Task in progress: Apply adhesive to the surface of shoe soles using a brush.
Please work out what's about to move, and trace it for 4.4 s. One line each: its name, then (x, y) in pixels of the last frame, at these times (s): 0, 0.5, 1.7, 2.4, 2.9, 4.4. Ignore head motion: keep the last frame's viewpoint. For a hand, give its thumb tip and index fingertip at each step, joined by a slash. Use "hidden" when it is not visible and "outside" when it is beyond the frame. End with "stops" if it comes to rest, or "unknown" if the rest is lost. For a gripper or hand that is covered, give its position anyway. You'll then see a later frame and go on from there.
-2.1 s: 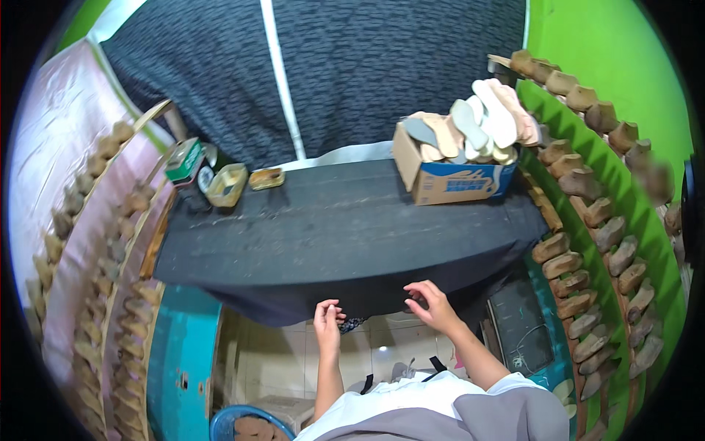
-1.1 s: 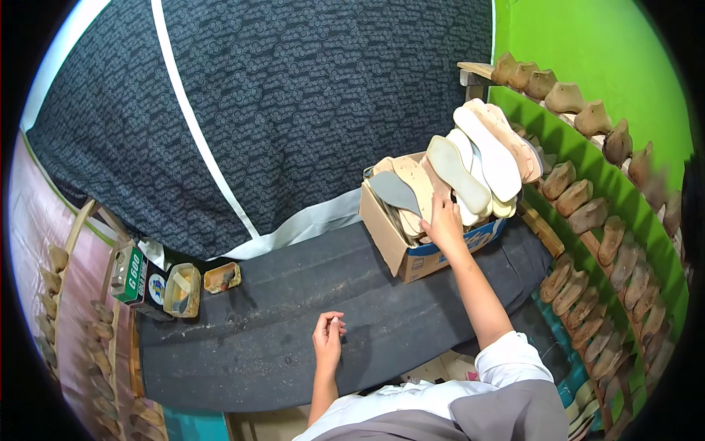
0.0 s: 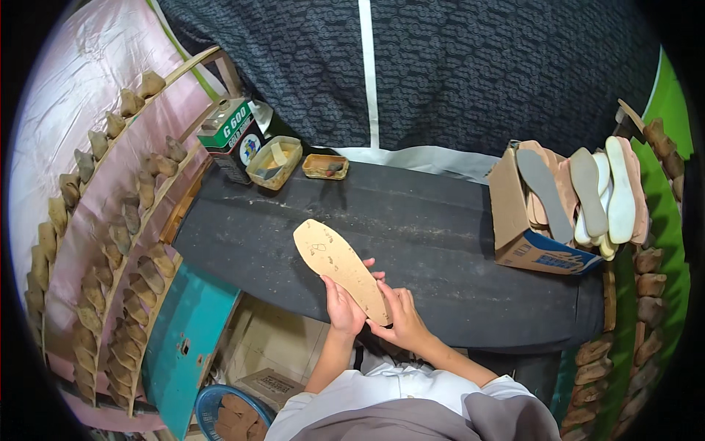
tan shoe sole: (344, 269) (292, 240) (274, 223) (276, 214) (277, 213) (267, 210)
glue brush with red handle: (335, 168) (335, 168) (333, 163) (267, 192) (268, 179) (267, 188)
left hand: (318, 276)/(352, 254) (270, 241)/(307, 237) (258, 225)/(291, 226) (257, 215)/(294, 224) (258, 216)/(296, 224) (247, 216)/(289, 220)
right hand: (370, 324)/(381, 284) (345, 223)/(350, 199) (343, 180)/(337, 165) (282, 221)/(269, 201) (282, 211)/(269, 189) (285, 216)/(272, 199)

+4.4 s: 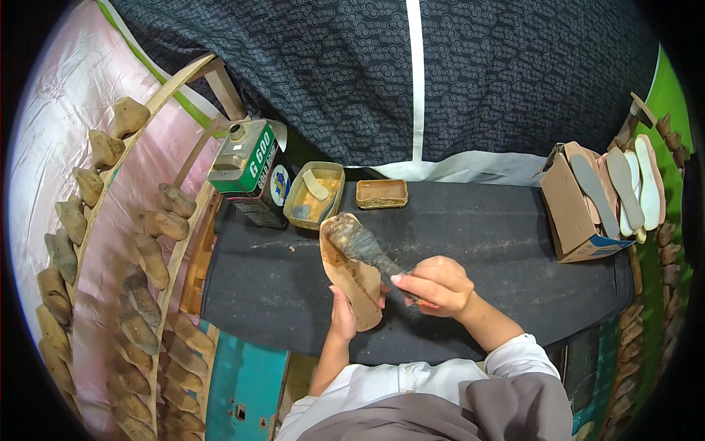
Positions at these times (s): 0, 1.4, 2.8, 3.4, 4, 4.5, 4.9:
tan shoe sole: (351, 272) (336, 269) (349, 256) (343, 258) (337, 256) (323, 259) (320, 258)
glue brush with red handle: (382, 261) (390, 277) (374, 284) (386, 301) (383, 295) (382, 303) (388, 317)
left hand: (324, 285)/(374, 275) (309, 284)/(358, 269) (301, 281)/(360, 252) (296, 289)/(352, 252) (287, 289)/(347, 251) (279, 288)/(337, 251) (291, 272)/(340, 249)
right hand: (405, 286)/(398, 276) (410, 302)/(402, 286) (398, 311)/(386, 298) (408, 319)/(396, 305) (410, 320)/(396, 310) (407, 326)/(392, 317) (412, 333)/(395, 325)

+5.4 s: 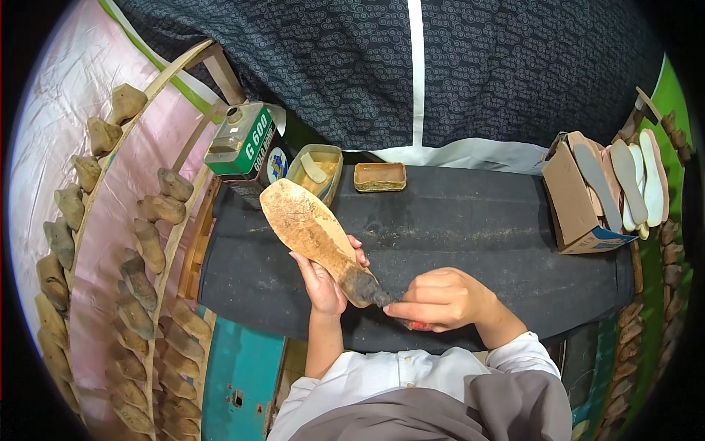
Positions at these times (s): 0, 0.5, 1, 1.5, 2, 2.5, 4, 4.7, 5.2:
tan shoe sole: (316, 239) (326, 243) (328, 245) (318, 253) (314, 262) (319, 258) (327, 256) (315, 246) (308, 241)
glue brush with red handle: (383, 299) (379, 264) (383, 264) (392, 250) (400, 174) (393, 184) (387, 250) (378, 281) (375, 284)
left hand: (287, 253)/(338, 230) (289, 258)/(335, 235) (291, 260)/(335, 231) (284, 263)/(333, 246) (282, 274)/(335, 259) (288, 270)/(341, 256) (294, 271)/(353, 257) (283, 263)/(307, 233) (276, 259)/(296, 230)
right hand: (408, 318)/(391, 307) (403, 298)/(391, 281) (407, 298)/(398, 284) (419, 270)/(406, 256) (411, 179)/(403, 170) (415, 205)/(399, 187) (406, 280)/(400, 264) (400, 303)/(390, 290) (400, 310)/(384, 296)

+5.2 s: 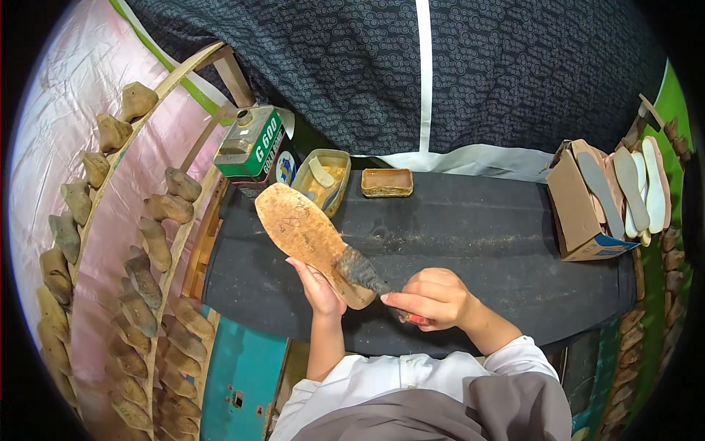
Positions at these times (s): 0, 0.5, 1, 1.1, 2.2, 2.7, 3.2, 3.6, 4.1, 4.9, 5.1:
tan shoe sole: (315, 244) (310, 243) (308, 243) (305, 244) (293, 258) (316, 250) (312, 252) (304, 253) (291, 255) stops
glue brush with red handle: (381, 287) (376, 287) (371, 296) (373, 303) (397, 317) (395, 298) (400, 309) (406, 294) (403, 307) (396, 312) (414, 284)
left hand: (283, 261)/(303, 233) (279, 258)/(325, 230) (273, 258)/(324, 229) (271, 258)/(320, 228) (262, 273)/(290, 237) (282, 264)/(331, 234) (275, 262)/(322, 235) (270, 265)/(311, 233) (258, 269)/(287, 229) (258, 273)/(285, 233) (259, 274)/(287, 235)
right hand: (405, 312)/(390, 297) (396, 312)/(384, 297) (393, 321)/(381, 309) (397, 326)/(384, 316) (419, 333)/(406, 326) (415, 320)/(405, 313) (423, 325)/(410, 321) (424, 317)/(416, 303) (423, 322)/(411, 313) (418, 334)/(407, 323) (426, 310)/(421, 297)

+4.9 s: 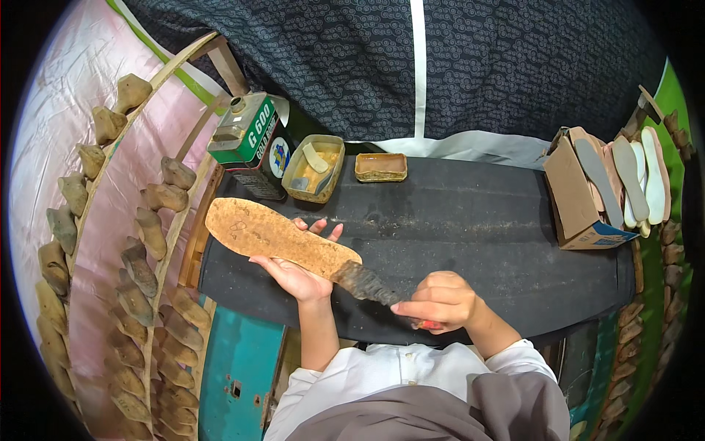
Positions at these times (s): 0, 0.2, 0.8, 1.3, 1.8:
tan shoe sole: (283, 241) (286, 242) (293, 239) (316, 233) (322, 260)
glue brush with red handle: (388, 295) (406, 267) (400, 299) (403, 285) (406, 165)
left hand: (250, 257)/(277, 216) (252, 258)/(279, 219) (258, 251)/(283, 215) (279, 242)/(327, 217) (286, 266)/(331, 248)
right hand: (411, 319)/(399, 307) (419, 294)/(413, 280) (427, 310)/(412, 301) (426, 300)/(414, 288) (425, 178)/(412, 165)

